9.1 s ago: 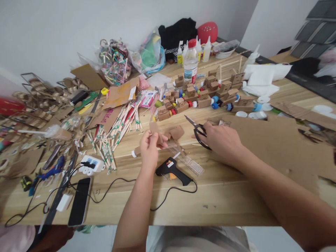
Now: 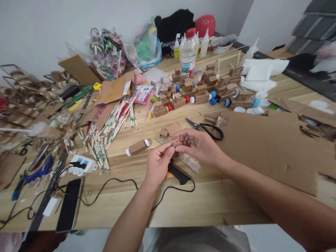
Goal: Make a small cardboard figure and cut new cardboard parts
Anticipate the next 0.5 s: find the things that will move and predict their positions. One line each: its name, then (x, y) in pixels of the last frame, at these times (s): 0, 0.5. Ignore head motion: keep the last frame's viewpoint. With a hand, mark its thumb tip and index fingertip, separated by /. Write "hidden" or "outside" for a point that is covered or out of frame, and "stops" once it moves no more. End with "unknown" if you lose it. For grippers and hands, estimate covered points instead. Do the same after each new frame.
right hand: (171, 147)/(170, 141) (174, 142)/(178, 146)

